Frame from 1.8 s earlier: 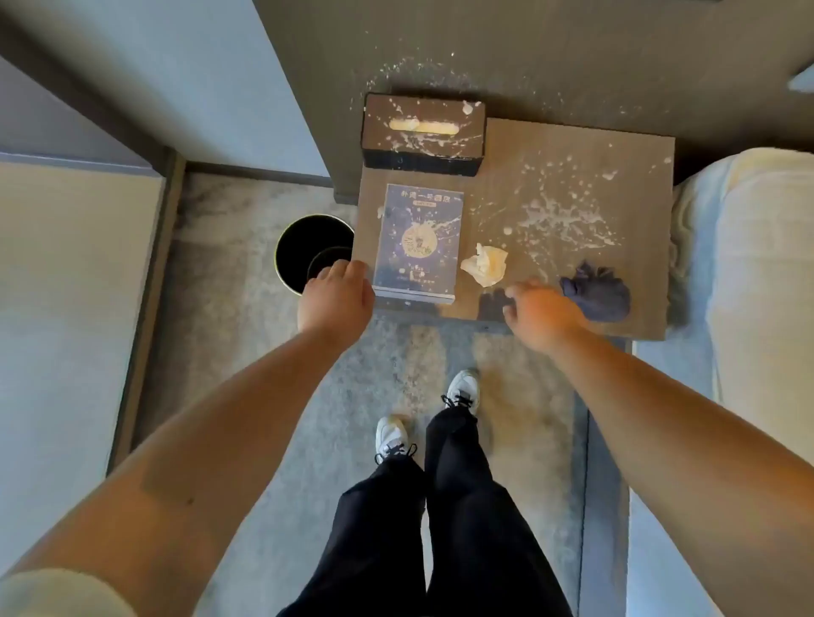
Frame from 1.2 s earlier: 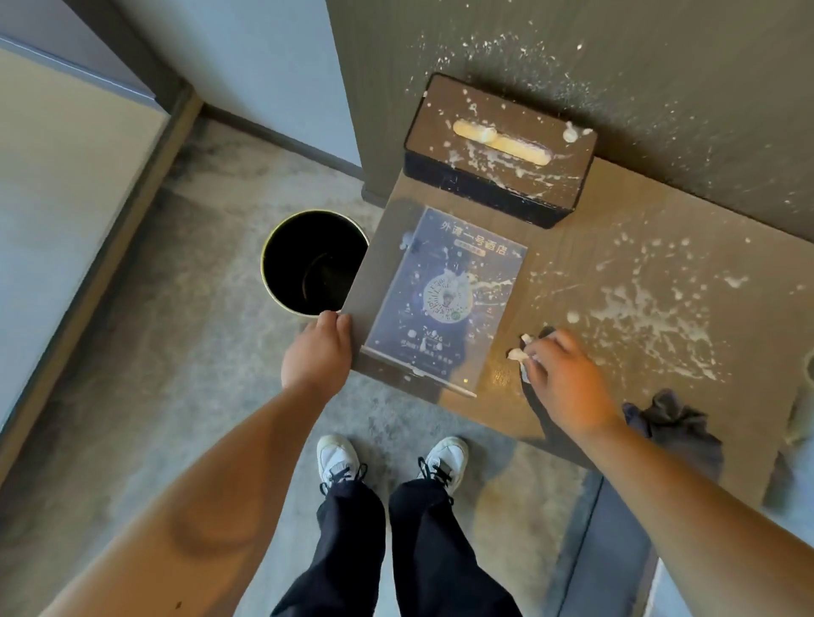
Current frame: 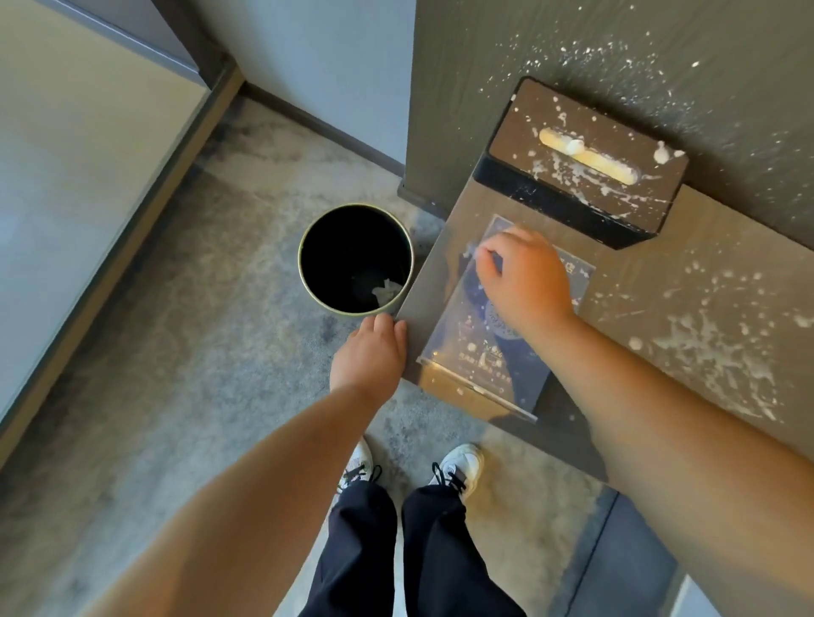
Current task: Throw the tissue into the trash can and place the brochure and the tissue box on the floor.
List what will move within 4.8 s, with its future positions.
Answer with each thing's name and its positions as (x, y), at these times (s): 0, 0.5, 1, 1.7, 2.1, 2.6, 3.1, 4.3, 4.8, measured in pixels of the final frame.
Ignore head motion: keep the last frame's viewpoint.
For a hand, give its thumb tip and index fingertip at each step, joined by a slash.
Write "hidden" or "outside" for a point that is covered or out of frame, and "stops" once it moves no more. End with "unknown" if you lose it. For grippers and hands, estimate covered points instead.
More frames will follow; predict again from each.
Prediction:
blue brochure in acrylic stand: (501, 324) (509, 314) (509, 316) (212, 425) (201, 520) (237, 496) (243, 487) (227, 499) (227, 499)
left hand: (398, 320)/(390, 339) (435, 284)/(428, 271) (443, 293)/(438, 308) (162, 470)/(181, 477) (181, 557)/(194, 561) (221, 522)/(229, 525) (232, 514)/(239, 513) (224, 511)/(225, 506) (413, 266)/(411, 279)
right hand: (486, 248)/(483, 257) (566, 343)/(554, 351) (557, 337)/(550, 347) (264, 389)/(273, 405) (230, 483)/(235, 492) (254, 470)/(262, 475) (256, 461)/(263, 465) (279, 458)/(293, 440) (555, 258)/(541, 261)

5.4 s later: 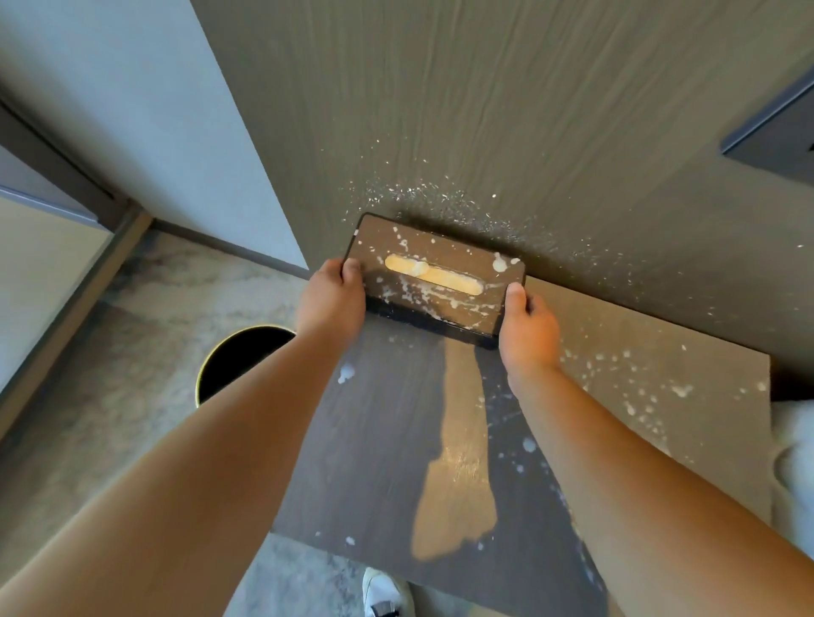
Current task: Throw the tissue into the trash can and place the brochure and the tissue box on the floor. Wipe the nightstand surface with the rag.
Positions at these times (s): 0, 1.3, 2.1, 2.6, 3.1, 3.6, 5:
brown tissue box: (434, 277) outside (205, 561) (205, 561) (197, 556) stops
dark blue-gray rag: (636, 588) (636, 588) (636, 588) (636, 588) (636, 588) (636, 588) (320, 355)
left hand: (345, 261)/(353, 279) outside outside outside outside outside (305, 443)/(289, 461)
right hand: (518, 286)/(501, 301) (81, 594)/(89, 583) (220, 532)/(222, 511) (221, 526)/(218, 513) (179, 578)/(183, 544) (249, 589)/(264, 542) (331, 369)/(345, 369)

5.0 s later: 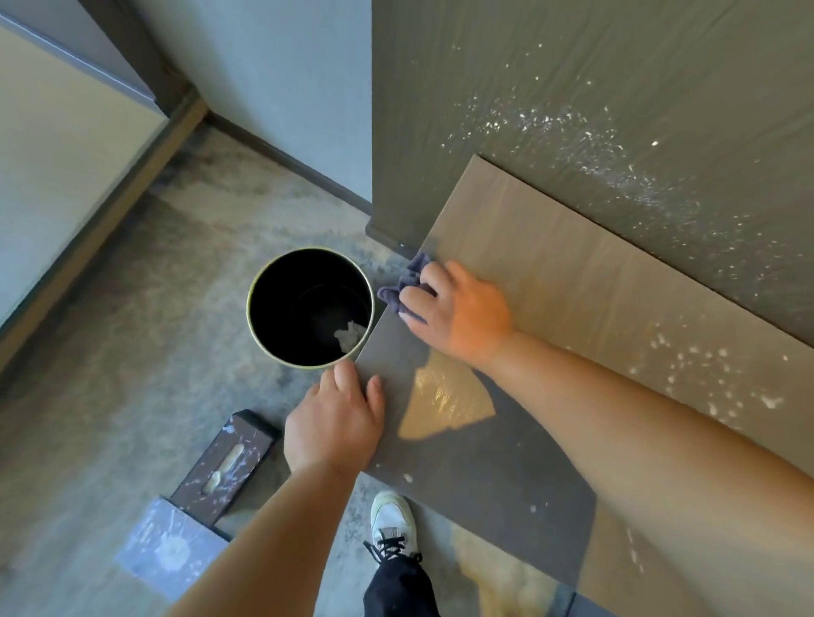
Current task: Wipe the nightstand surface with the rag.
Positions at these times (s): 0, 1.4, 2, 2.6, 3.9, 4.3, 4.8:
dark blue-gray rag: (404, 290) (415, 454) (557, 508) (648, 276) (687, 428) (717, 301) (662, 441)
left hand: (375, 377)/(353, 391) (372, 372)/(349, 381) (375, 367)/(350, 367) (398, 339)/(367, 337) stops
right hand: (412, 308)/(427, 310) (412, 437)/(428, 438) (536, 482)/(538, 477) (633, 256)/(646, 253) (635, 381)/(633, 375) (694, 286)/(703, 286) (623, 417)/(628, 417)

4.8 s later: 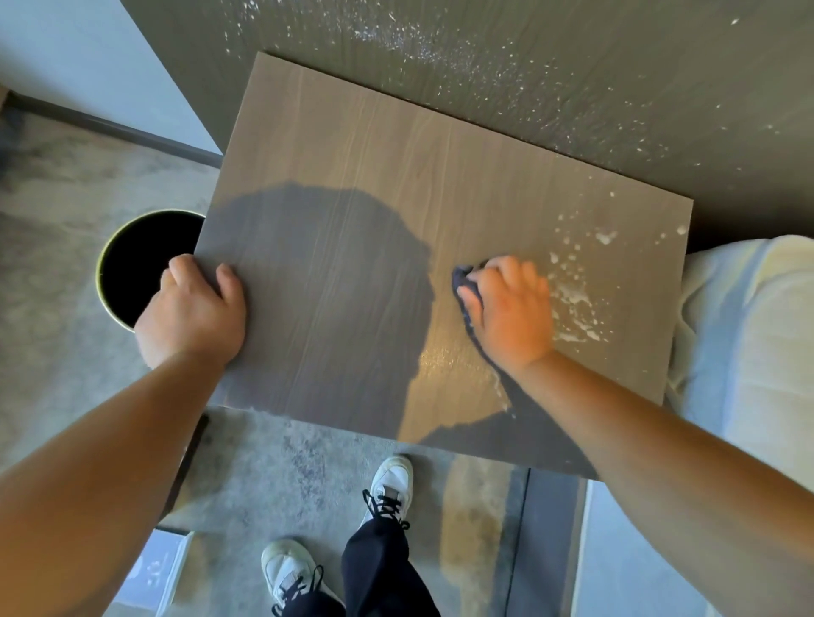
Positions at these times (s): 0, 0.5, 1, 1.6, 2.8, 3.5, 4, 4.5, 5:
dark blue-gray rag: (468, 282) (427, 407) (502, 361) (582, 171) (478, 458) (630, 186) (595, 325) (559, 450) (655, 311)
left hand: (218, 263)/(191, 277) (216, 264)/(183, 273) (353, 286)/(314, 250) (352, 288)/(310, 253) (356, 286)/(310, 247) (352, 291)/(310, 252) (354, 291)/(312, 250) (358, 288)/(316, 249) (431, 314)/(398, 272)
right hand: (468, 285)/(479, 287) (416, 419)/(429, 421) (496, 365)/(494, 360) (585, 172)/(593, 167) (468, 479)/(473, 469) (634, 184)/(646, 183) (596, 326)/(602, 327) (552, 453)/(555, 465) (653, 300)/(642, 307)

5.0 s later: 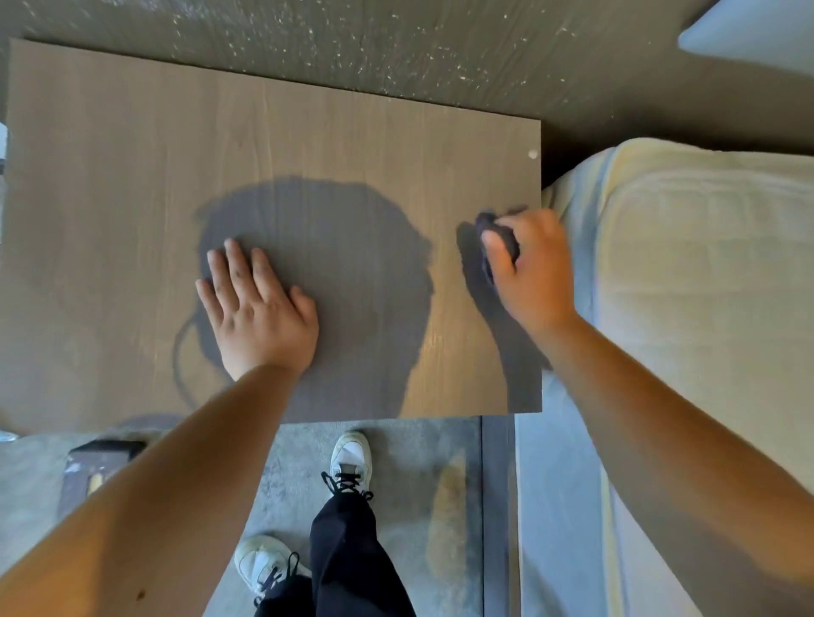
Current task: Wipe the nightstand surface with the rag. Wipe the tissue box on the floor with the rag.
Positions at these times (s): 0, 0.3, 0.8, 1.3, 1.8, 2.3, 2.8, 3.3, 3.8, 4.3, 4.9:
brown tissue box: (94, 478) (94, 478) (94, 478) (94, 478) (94, 478) (94, 478) (94, 478) (94, 478) (94, 478) (103, 492) (96, 488)
dark blue-gray rag: (499, 242) (520, 122) (521, 268) (519, 403) (416, 465) (172, 401) (129, 417) (214, 534) (143, 482) (115, 456) (118, 442)
left hand: (290, 292)/(247, 256) (288, 293)/(246, 257) (290, 293)/(247, 256) (293, 293)/(248, 255) (259, 343)/(250, 295) outside/(190, 615) outside outside outside/(124, 606) (106, 548)/(104, 543) (74, 554)/(87, 549)
right hand: (490, 231)/(491, 240) (520, 118)/(536, 115) (521, 270)/(533, 274) (518, 409)/(526, 415) (409, 453)/(417, 472) (165, 410)/(182, 398) (149, 440)/(149, 440) (203, 542)/(213, 527) (121, 491)/(130, 485) (89, 461)/(102, 452) (88, 452)/(101, 444)

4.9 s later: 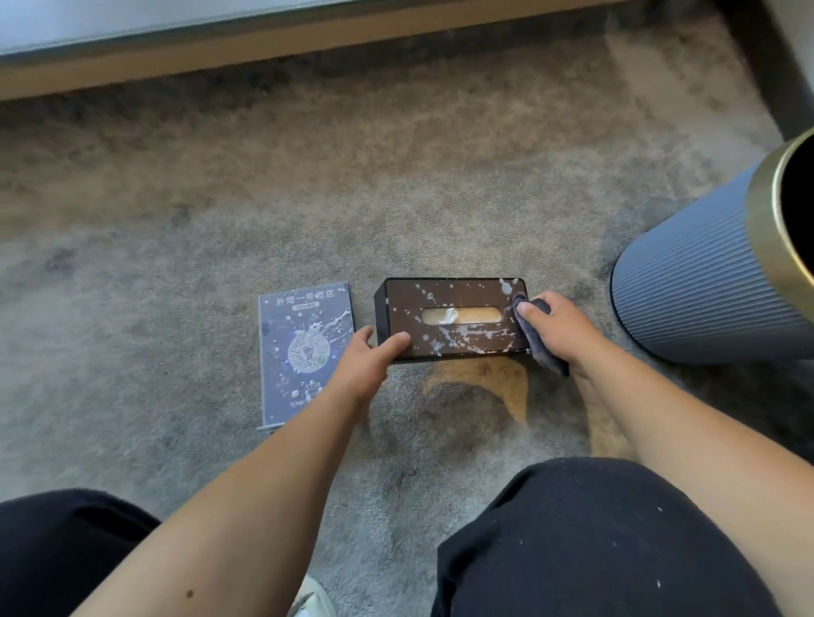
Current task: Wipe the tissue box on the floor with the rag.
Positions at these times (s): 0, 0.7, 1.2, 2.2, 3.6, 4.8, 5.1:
dark blue-gray rag: (537, 333) (391, 298) (405, 284) (509, 291) (505, 318) (511, 302) (509, 291)
left hand: (408, 334)/(380, 329) (424, 329)/(417, 338) (422, 335)/(413, 336) (405, 330)/(415, 337) (402, 329)/(414, 347) (409, 337)/(408, 354) (411, 338)/(407, 354)
right hand: (519, 303)/(526, 312) (393, 299)/(395, 285) (405, 286)/(411, 274) (505, 275)/(511, 278) (506, 325)/(514, 328) (505, 283)/(519, 291) (511, 295)/(521, 292)

